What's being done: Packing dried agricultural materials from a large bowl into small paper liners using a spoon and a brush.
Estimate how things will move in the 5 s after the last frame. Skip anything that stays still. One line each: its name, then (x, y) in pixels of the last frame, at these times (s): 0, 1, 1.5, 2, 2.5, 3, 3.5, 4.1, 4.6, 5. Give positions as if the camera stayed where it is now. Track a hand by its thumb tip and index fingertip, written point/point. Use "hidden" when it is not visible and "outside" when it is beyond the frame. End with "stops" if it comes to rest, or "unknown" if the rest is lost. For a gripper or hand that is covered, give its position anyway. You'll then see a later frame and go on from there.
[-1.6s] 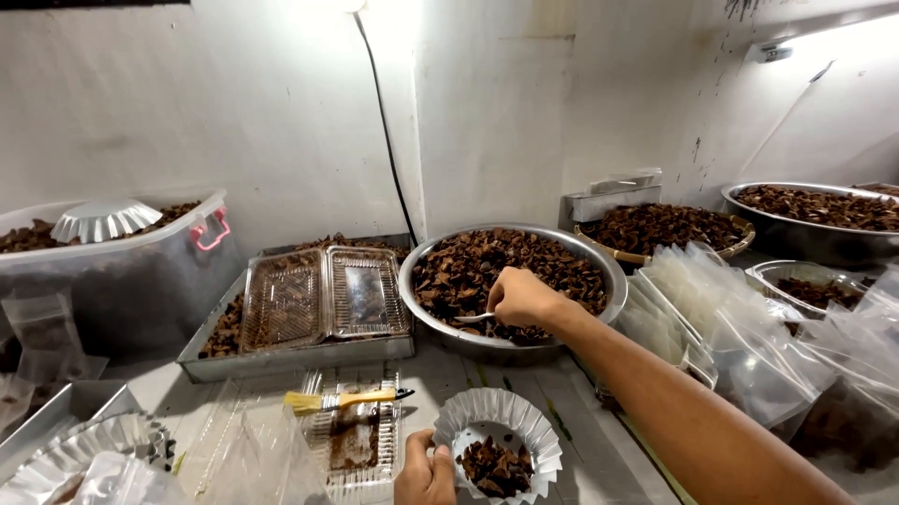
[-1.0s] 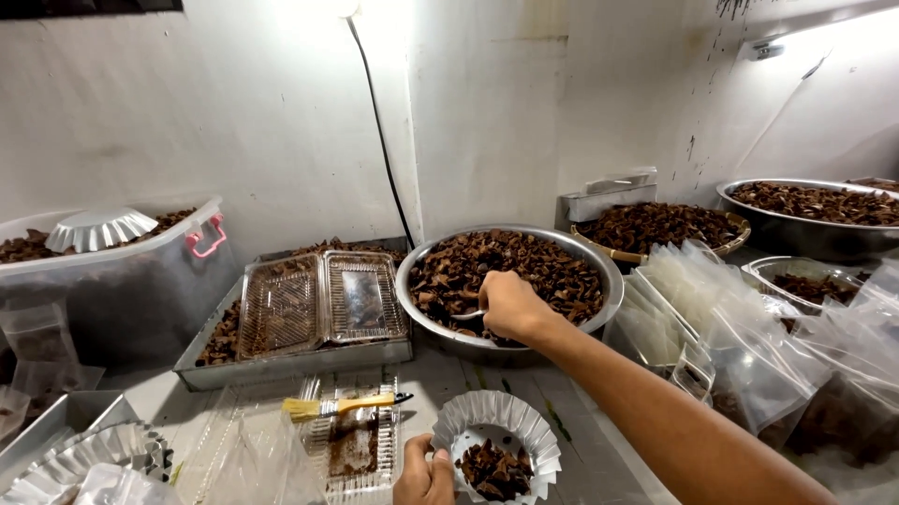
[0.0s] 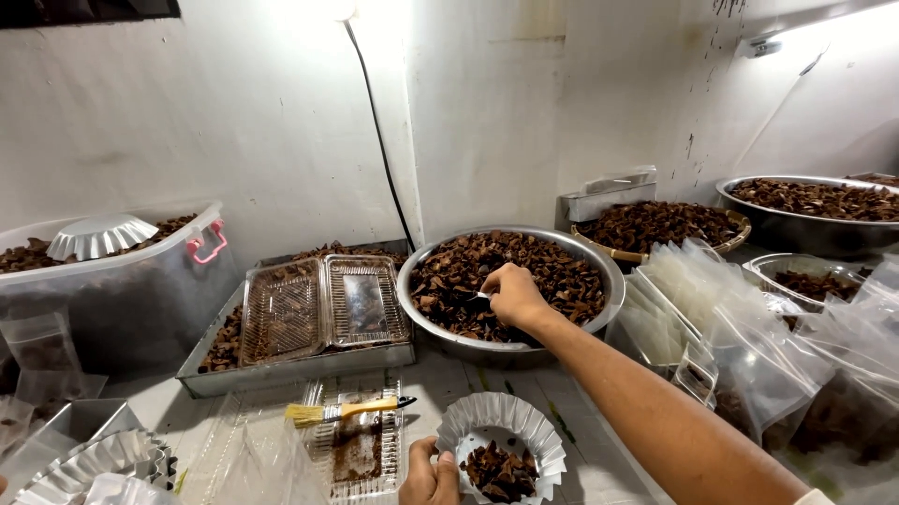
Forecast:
white plastic spoon: (480, 295) (514, 336) (505, 329) (495, 326) (498, 314) (495, 315) (498, 308) (495, 300) (488, 295) (486, 289)
right hand: (498, 297)/(479, 294) (531, 338)/(507, 342) (539, 322)/(507, 326) (522, 316)/(504, 326) (522, 306)/(507, 311) (522, 309)/(509, 311) (518, 312)/(501, 309) (509, 301)/(487, 298) (495, 298)/(483, 291) (495, 293)/(481, 288)

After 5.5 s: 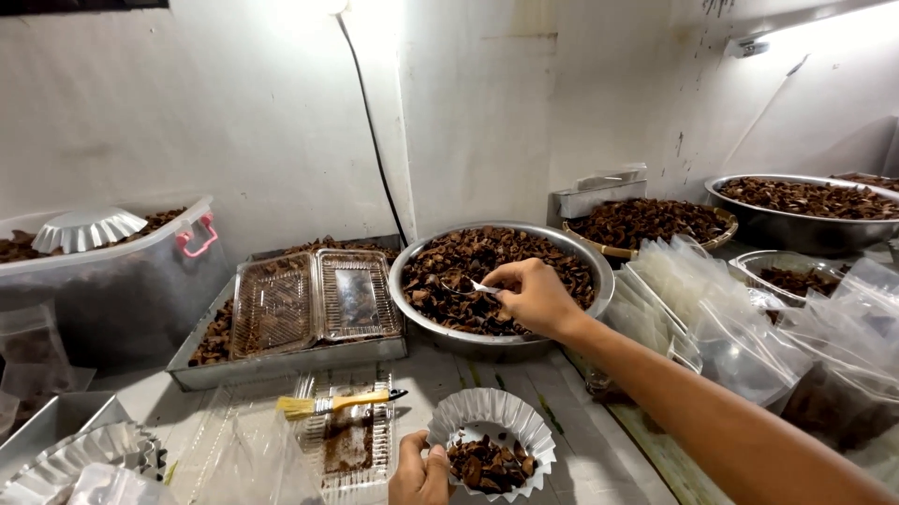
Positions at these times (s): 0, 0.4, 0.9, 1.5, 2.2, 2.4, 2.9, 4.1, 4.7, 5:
white plastic spoon: (483, 288) (507, 398) (524, 306) (497, 305) (502, 295) (498, 291) (498, 289) (500, 279) (513, 360) (500, 395)
right hand: (500, 296)/(479, 288) (544, 382)/(526, 402) (555, 308)/(533, 315) (518, 303)/(505, 306) (520, 298)/(501, 298) (512, 291)/(498, 291) (513, 296)/(500, 292) (507, 282)/(495, 274) (533, 371)/(501, 369) (551, 390)/(540, 423)

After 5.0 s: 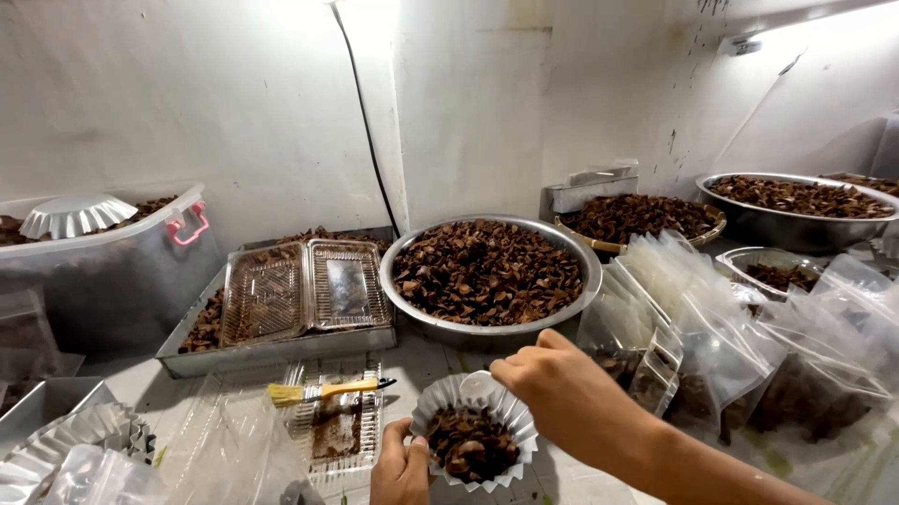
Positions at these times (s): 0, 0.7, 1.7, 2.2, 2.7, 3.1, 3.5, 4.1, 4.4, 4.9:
white plastic spoon: (485, 382) (513, 336) (479, 299) (482, 285) (490, 275) (509, 395) (504, 431) (616, 257) (625, 218) (622, 245)
left hand: (417, 435)/(418, 426) (418, 439)/(423, 424) (422, 444)/(428, 434) (421, 446)/(424, 434) (423, 441)/(423, 432) (420, 438)/(423, 431) (426, 442)/(432, 437) (427, 446)/(431, 441) stops
right hand: (534, 377)/(523, 408) (549, 348)/(517, 349) (498, 297)/(488, 300) (502, 290)/(482, 284) (506, 283)/(488, 275) (548, 403)/(512, 400) (552, 427)/(517, 425) (648, 309)/(630, 294) (643, 247)/(657, 241) (635, 269)/(661, 246)

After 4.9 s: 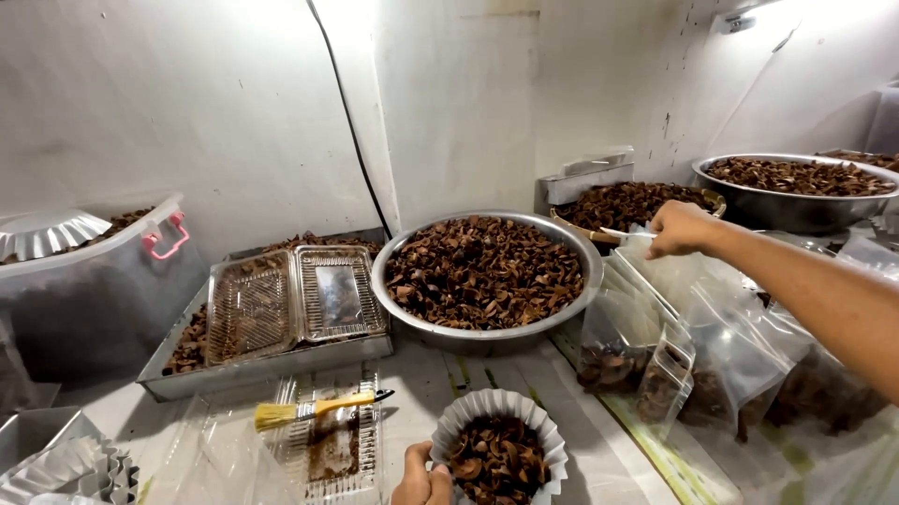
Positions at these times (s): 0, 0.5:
white plastic spoon: (628, 234) (656, 193)
right hand: (642, 259)/(669, 234) (664, 228)/(663, 230)

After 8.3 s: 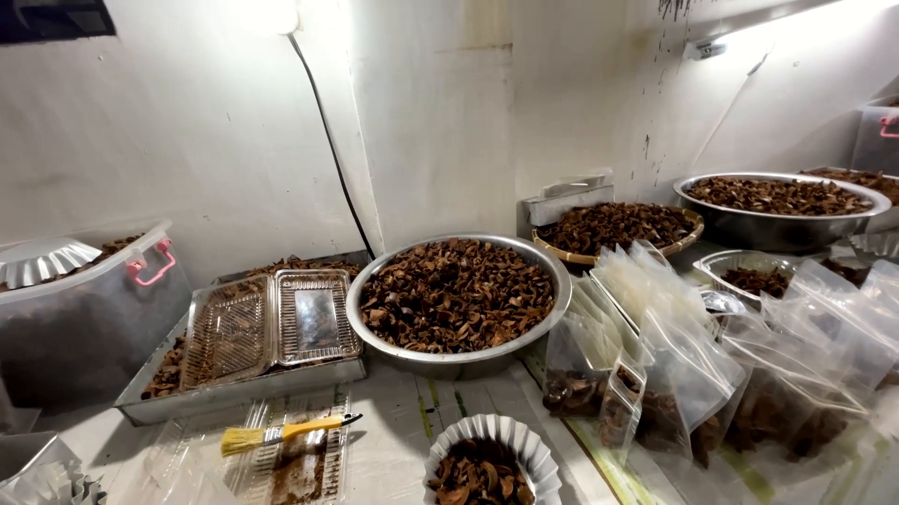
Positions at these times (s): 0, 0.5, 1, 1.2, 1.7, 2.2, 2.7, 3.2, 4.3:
white plastic spoon: hidden hidden (566, 474) (546, 468) (524, 459) (522, 441) (511, 455) (500, 445) hidden
small clear zip bag: hidden hidden hidden outside (423, 489) (420, 486) stops

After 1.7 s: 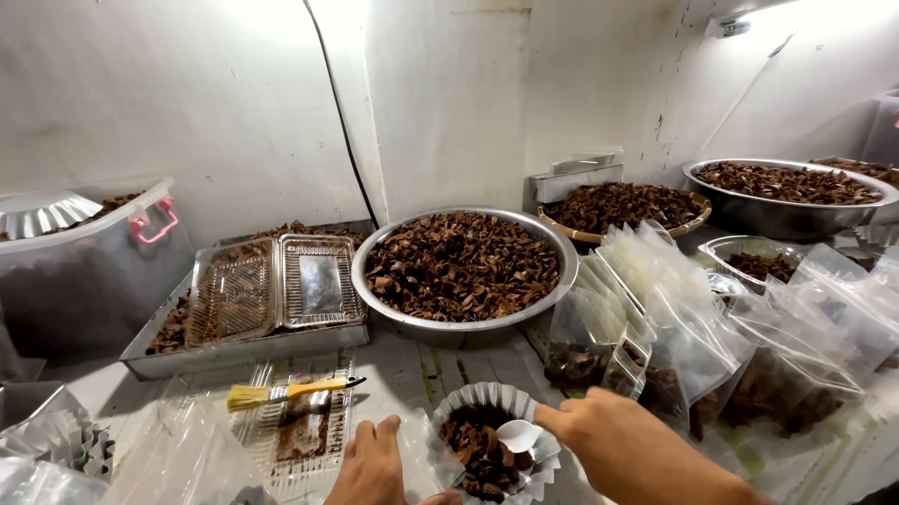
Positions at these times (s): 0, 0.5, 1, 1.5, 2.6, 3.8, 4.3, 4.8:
white plastic spoon: (530, 432) (528, 415) (517, 428) (507, 418) hidden (525, 431) (514, 434) (524, 425)
right hand: (602, 432)/(547, 431) (586, 418)/(539, 417) (530, 439)/(510, 431) (530, 432)/(512, 416) (577, 394)/(546, 420) (522, 441)/(508, 447) (516, 435)/(503, 436) (529, 429)/(515, 428)

